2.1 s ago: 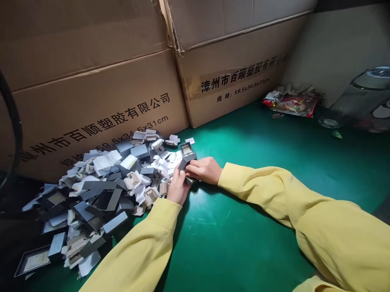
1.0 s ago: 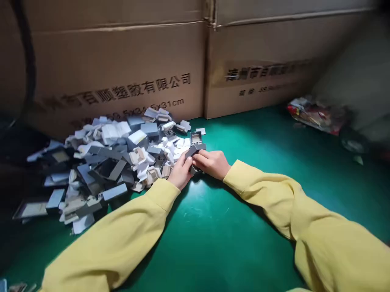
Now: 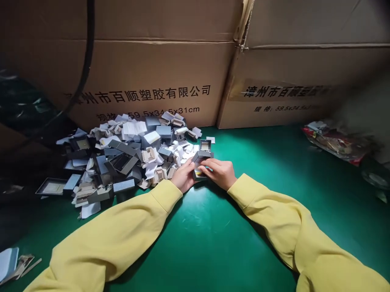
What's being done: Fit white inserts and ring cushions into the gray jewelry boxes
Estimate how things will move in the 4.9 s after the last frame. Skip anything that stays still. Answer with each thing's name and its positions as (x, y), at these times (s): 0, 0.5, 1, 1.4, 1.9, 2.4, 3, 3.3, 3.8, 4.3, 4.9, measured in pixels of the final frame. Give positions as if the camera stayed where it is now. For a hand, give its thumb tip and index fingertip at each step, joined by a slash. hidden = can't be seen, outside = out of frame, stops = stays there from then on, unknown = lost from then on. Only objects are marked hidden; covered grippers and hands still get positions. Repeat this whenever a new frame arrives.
flat white insert card: (211, 140) (211, 140) (211, 140) (211, 140) (220, 140) (221, 155) (219, 153) (217, 152) (205, 157) (205, 160) hidden
left hand: (197, 162)/(200, 155) (199, 162)/(202, 156) (199, 162)/(200, 159) (197, 159)/(202, 156) (197, 160)/(203, 158) (197, 160)/(202, 157) (198, 159)/(203, 158) (199, 160)/(203, 158) (198, 160)/(203, 157) (201, 162)/(205, 159) (203, 170)/(209, 161)
right hand: (201, 168)/(201, 165) (200, 167)/(204, 165) (199, 168)/(203, 165) (219, 145)/(215, 141) (219, 144)/(218, 141) (224, 156)/(219, 155) (221, 154)/(221, 153) (224, 155)/(220, 148) (214, 162)/(208, 160) (212, 162)/(206, 159) (209, 164)/(209, 161)

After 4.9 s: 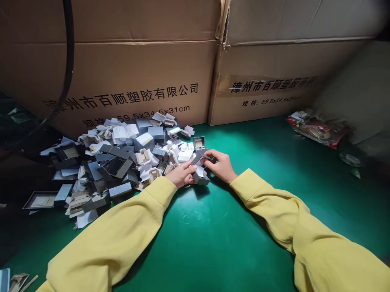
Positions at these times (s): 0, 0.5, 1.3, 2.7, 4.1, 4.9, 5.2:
gray hinged jewelry box: (200, 168) (189, 171) (177, 171) (183, 175) (186, 176) (187, 177) (190, 178)
white ring cushion: hidden hidden (202, 166) (196, 162) (200, 164) (200, 158) (201, 157)
left hand: (198, 167)/(203, 158) (189, 162)/(196, 159) (176, 160)/(186, 159) (184, 163)/(191, 160) (185, 167)/(190, 162) (191, 172)/(191, 159) (192, 174)/(191, 157)
right hand: (203, 160)/(203, 158) (207, 157)/(200, 148) (207, 160)/(204, 155) (199, 168)/(195, 157) (199, 168)/(196, 159) (199, 165)/(199, 156) (200, 164)/(200, 154)

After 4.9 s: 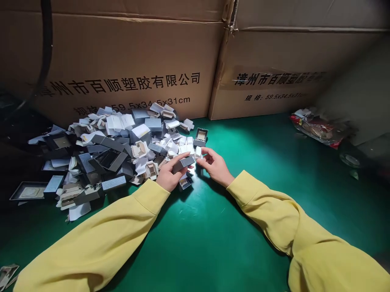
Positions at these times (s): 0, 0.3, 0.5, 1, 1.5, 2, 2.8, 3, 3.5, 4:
gray hinged jewelry box: (184, 172) (187, 174) (187, 170) (188, 172) (188, 166) stops
white ring cushion: (198, 153) (200, 152) (199, 152) (200, 152) (200, 154) (195, 165) (192, 165) (192, 165) (195, 165) (196, 166)
right hand: (197, 160)/(198, 151) (198, 160)/(199, 149) (197, 160)/(199, 149) (198, 161)/(200, 148) (200, 163)/(198, 149) (196, 172)/(193, 162) (198, 177)/(194, 169) (199, 178)/(193, 168) (195, 172)/(193, 158) (194, 172)/(191, 165)

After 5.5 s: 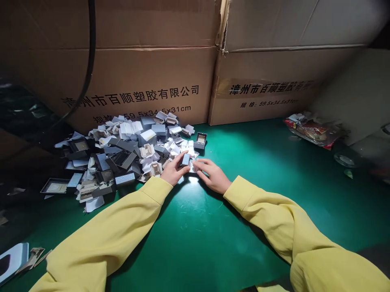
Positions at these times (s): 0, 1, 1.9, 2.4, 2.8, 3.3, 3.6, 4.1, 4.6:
gray hinged jewelry box: (189, 163) (191, 162) (189, 166) (187, 170) (192, 176) (201, 174) (198, 170) (198, 169) (201, 161)
white ring cushion: (193, 165) (195, 166) (193, 172) (191, 175) (192, 185) (202, 179) (201, 176) hidden hidden
left hand: (191, 168)/(188, 152) (196, 169)/(191, 160) (192, 166)/(188, 155) (190, 166)/(189, 164) (195, 173)/(195, 168) (194, 176)/(195, 167) (193, 175)/(193, 160) (193, 177)/(198, 159) (196, 168)/(198, 153)
right hand: (198, 171)/(192, 163) (198, 164)/(200, 168) (197, 170)/(202, 175) (194, 170)/(200, 178) (196, 172)/(195, 168) (198, 168)/(198, 165) (200, 165)/(197, 158) (199, 172)/(201, 174) (199, 171)/(197, 161)

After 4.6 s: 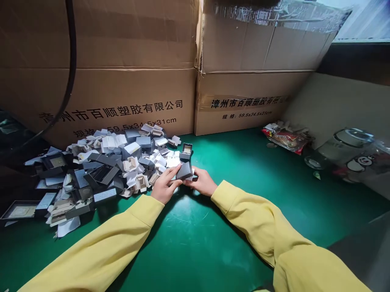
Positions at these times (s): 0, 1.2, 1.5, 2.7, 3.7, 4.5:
gray hinged jewelry box: (186, 172) (207, 143) stops
gray hinged jewelry box: (186, 152) (186, 152) (186, 152) (178, 160) (175, 161) (180, 165)
left hand: (182, 180)/(183, 164) (229, 206)/(235, 203) (209, 186)/(213, 184) (182, 172)/(174, 155) (181, 174)/(179, 169) (177, 171)/(176, 160)
right hand: (184, 182)/(183, 172) (210, 154)/(205, 148) (195, 168)/(189, 165) (183, 171)/(182, 169) (182, 172)/(181, 171) (183, 173)/(182, 172)

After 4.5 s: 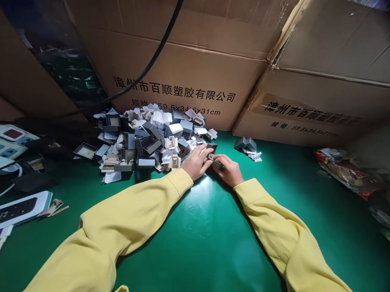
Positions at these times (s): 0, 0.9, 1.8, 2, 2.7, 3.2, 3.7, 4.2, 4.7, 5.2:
flat white insert card: hidden hidden (225, 161) (229, 157) (226, 155) (223, 157) (216, 163) (216, 164) hidden hidden
left hand: (210, 162)/(212, 150) (210, 152)/(212, 153) (207, 151)/(214, 150) (206, 150)/(213, 151) (207, 152)/(212, 150) (209, 154)/(213, 151) (209, 156)/(213, 153) (216, 159)/(217, 159) stops
right hand: (213, 166)/(213, 165) (216, 164)/(213, 160) (224, 162)/(225, 157) (228, 159)/(230, 155) (230, 158)/(226, 158) (227, 160)/(225, 160) (222, 162)/(220, 163) (220, 164)/(220, 168) (217, 165)/(216, 163) (217, 163)/(218, 165)

